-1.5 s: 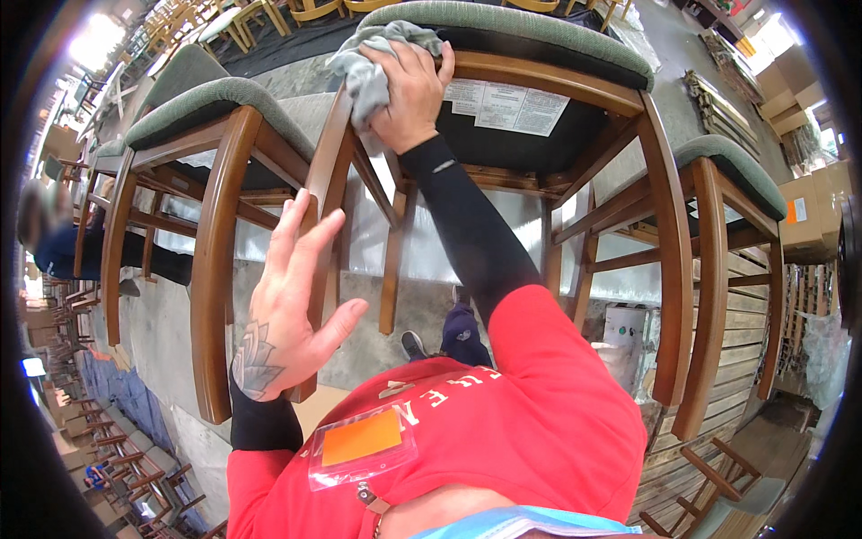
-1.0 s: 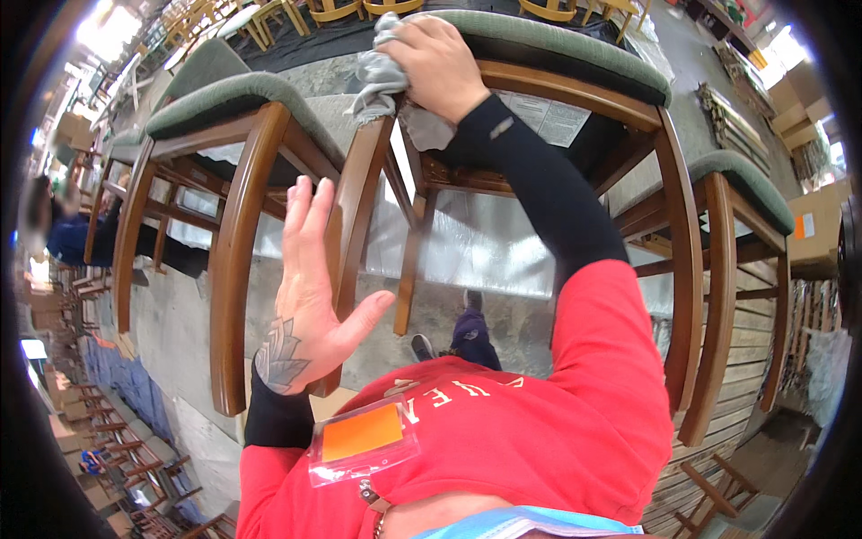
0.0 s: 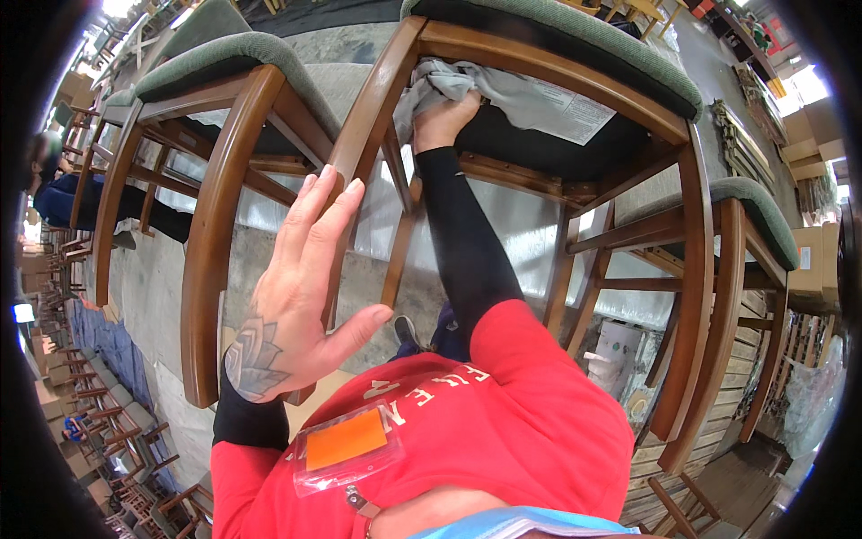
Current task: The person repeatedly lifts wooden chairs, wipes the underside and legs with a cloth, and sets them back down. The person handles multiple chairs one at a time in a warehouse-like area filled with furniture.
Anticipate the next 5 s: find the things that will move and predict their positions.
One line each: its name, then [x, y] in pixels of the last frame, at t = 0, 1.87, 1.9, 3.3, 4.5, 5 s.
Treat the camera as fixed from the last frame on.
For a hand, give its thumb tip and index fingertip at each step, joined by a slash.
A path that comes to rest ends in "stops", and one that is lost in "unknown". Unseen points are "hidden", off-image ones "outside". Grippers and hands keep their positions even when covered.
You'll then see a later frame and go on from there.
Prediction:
gray wiping cloth: [444, 86] [419, 197] [417, 198] [452, 219] stops
wooden chair with green cushions: [734, 256] [734, 256] [734, 256] [747, 342] [743, 283] [733, 256]
left hand: [379, 308]/[354, 187] [392, 313]/[343, 176] [385, 319]/[332, 186] [420, 325]/[424, 315] [635, 224]/[601, 222] [644, 187]/[647, 201]
right hand: [457, 73]/[449, 60] [410, 208]/[412, 187] [401, 205]/[403, 183] [709, 377]/[691, 359] [736, 410]/[731, 375] [771, 272]/[758, 265]

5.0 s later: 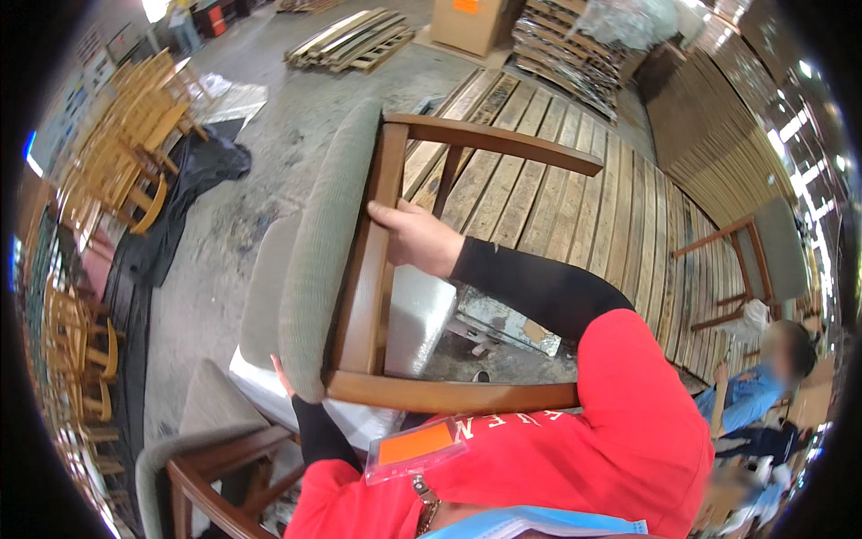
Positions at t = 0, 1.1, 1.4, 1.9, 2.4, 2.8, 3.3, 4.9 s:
wooden chair with green cushions: [209, 472] [209, 472] [209, 472] [209, 472] [209, 472] [224, 511] [274, 430] [304, 423]
wooden chair with green cushions: [353, 256] [607, 108] [601, 113] [596, 121] stops
left hand: [270, 349]/[292, 329] [494, 26]/[473, 13] [540, 31]/[520, 22] [498, 310]/[498, 330] outside outside outside unknown
right hand: [376, 202]/[369, 213] [616, 138]/[608, 140] [609, 145]/[604, 149] [591, 192]/[590, 201] [315, 450]/[312, 461] outside/[284, 534] [407, 350]/[384, 366] [459, 463]/[475, 454]

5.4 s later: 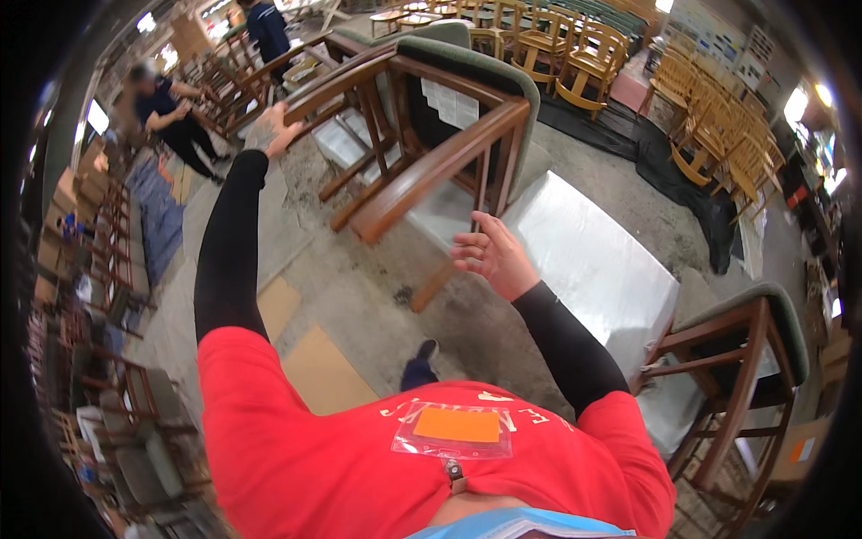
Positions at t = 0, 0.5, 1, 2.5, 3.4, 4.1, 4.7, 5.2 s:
gray wiping cloth: hidden hidden hidden hidden [689, 404] [717, 312] [672, 456] [760, 431]
wooden chair with green cushions: [442, 115] [447, 117] [565, 201] [671, 256] [657, 237] stops
left hand: [301, 122]/[285, 106] [288, 138]/[295, 133] [371, 224]/[376, 209] [512, 245]/[507, 232] [532, 301]/[552, 297] [530, 298]/[544, 296] [548, 285]/[549, 288] [541, 285]/[549, 287]
right hand: [487, 217]/[473, 218] [434, 172]/[454, 170] [658, 308]/[641, 300] [636, 411]/[641, 411] [694, 422]/[738, 368] [708, 306]/[744, 266] [684, 430]/[737, 400] [774, 405]/[793, 380]

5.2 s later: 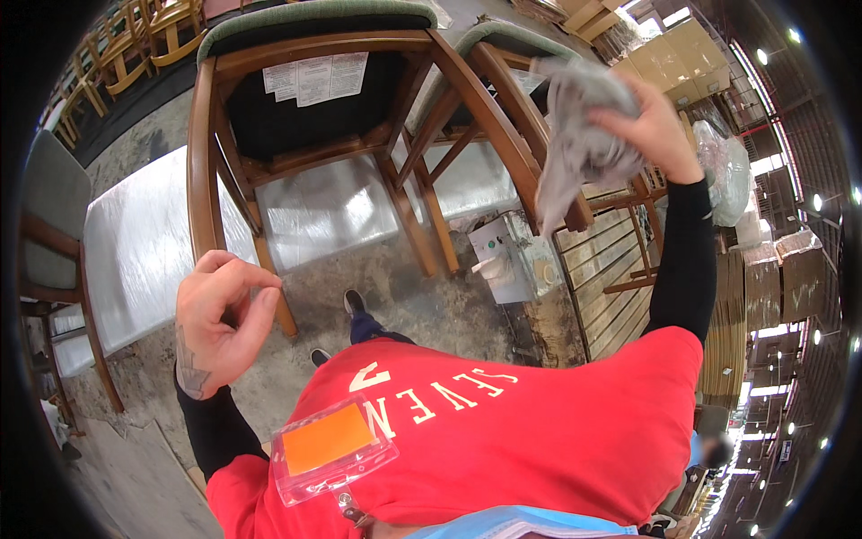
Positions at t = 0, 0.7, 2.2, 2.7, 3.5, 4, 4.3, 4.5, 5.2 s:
gray wiping cloth: [582, 128] [501, 168] [170, 297] [187, 257] [206, 126] [303, 175] [220, 133] [256, 216] [245, 230]
left hand: [263, 292]/[269, 287] [267, 295]/[272, 292] [115, 382]/[95, 330] [164, 351]/[103, 288] [242, 356]/[135, 213] [162, 309]/[219, 226] [158, 323]/[239, 277] [182, 294]/[239, 270] [210, 317]/[233, 295]
right hand: [593, 122]/[591, 87] [506, 177]/[522, 130] [212, 339]/[179, 317] [180, 283]/[178, 272] [218, 136]/[224, 128] [259, 210]/[250, 198] [203, 183]/[220, 148] [238, 210]/[241, 192] [256, 239]/[260, 218]

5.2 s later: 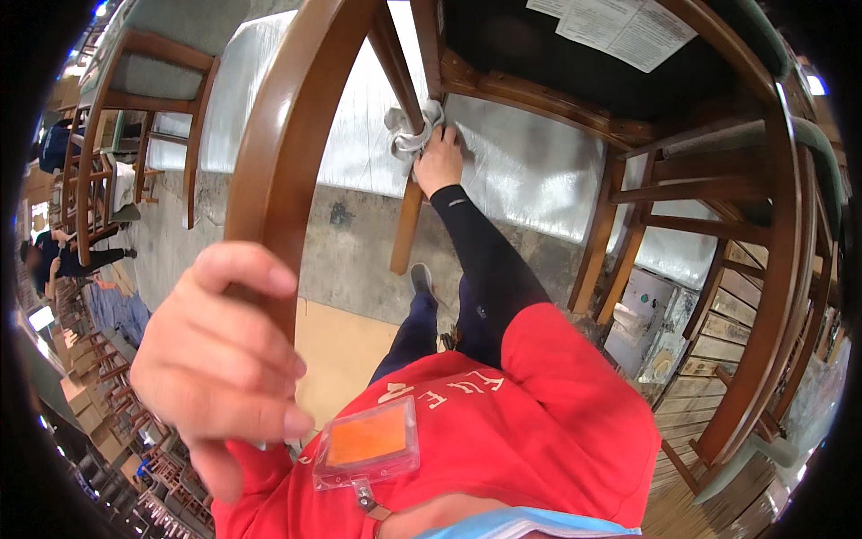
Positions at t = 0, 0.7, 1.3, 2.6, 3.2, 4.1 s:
gray wiping cloth: [412, 132] [490, 158] [613, 202] [607, 160] [655, 141] [666, 140]
left hand: [236, 503]/[289, 417] [224, 467]/[271, 366] [212, 442]/[241, 363] [257, 460]/[279, 373] [293, 145]/outside [281, 139]/outside
right hand: [421, 149]/[438, 128] [522, 164]/[532, 144] [627, 184]/[642, 183] [608, 170]/[617, 168] [669, 141]/[670, 136] [673, 135]/[672, 138]

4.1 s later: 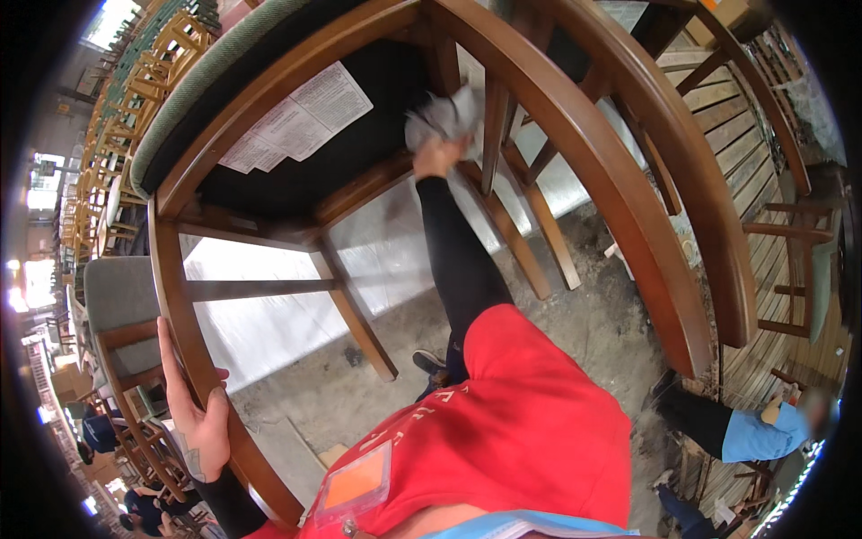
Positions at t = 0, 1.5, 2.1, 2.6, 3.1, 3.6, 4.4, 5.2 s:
gray wiping cloth: [444, 121] [177, 213] [218, 249] [222, 268] [225, 247] [325, 255] [405, 185] [384, 165]
left hand: [214, 400]/[161, 326] [220, 402]/[167, 338] [222, 405]/[170, 344] [222, 410]/[172, 348] [223, 411]/[170, 343] stops
right hand: [438, 116]/[451, 111] [198, 213]/[182, 186] [235, 266]/[214, 246] [244, 271]/[232, 272] [227, 265]/[215, 267] [335, 275]/[328, 271] [396, 197]/[402, 180] [380, 198]/[385, 185]

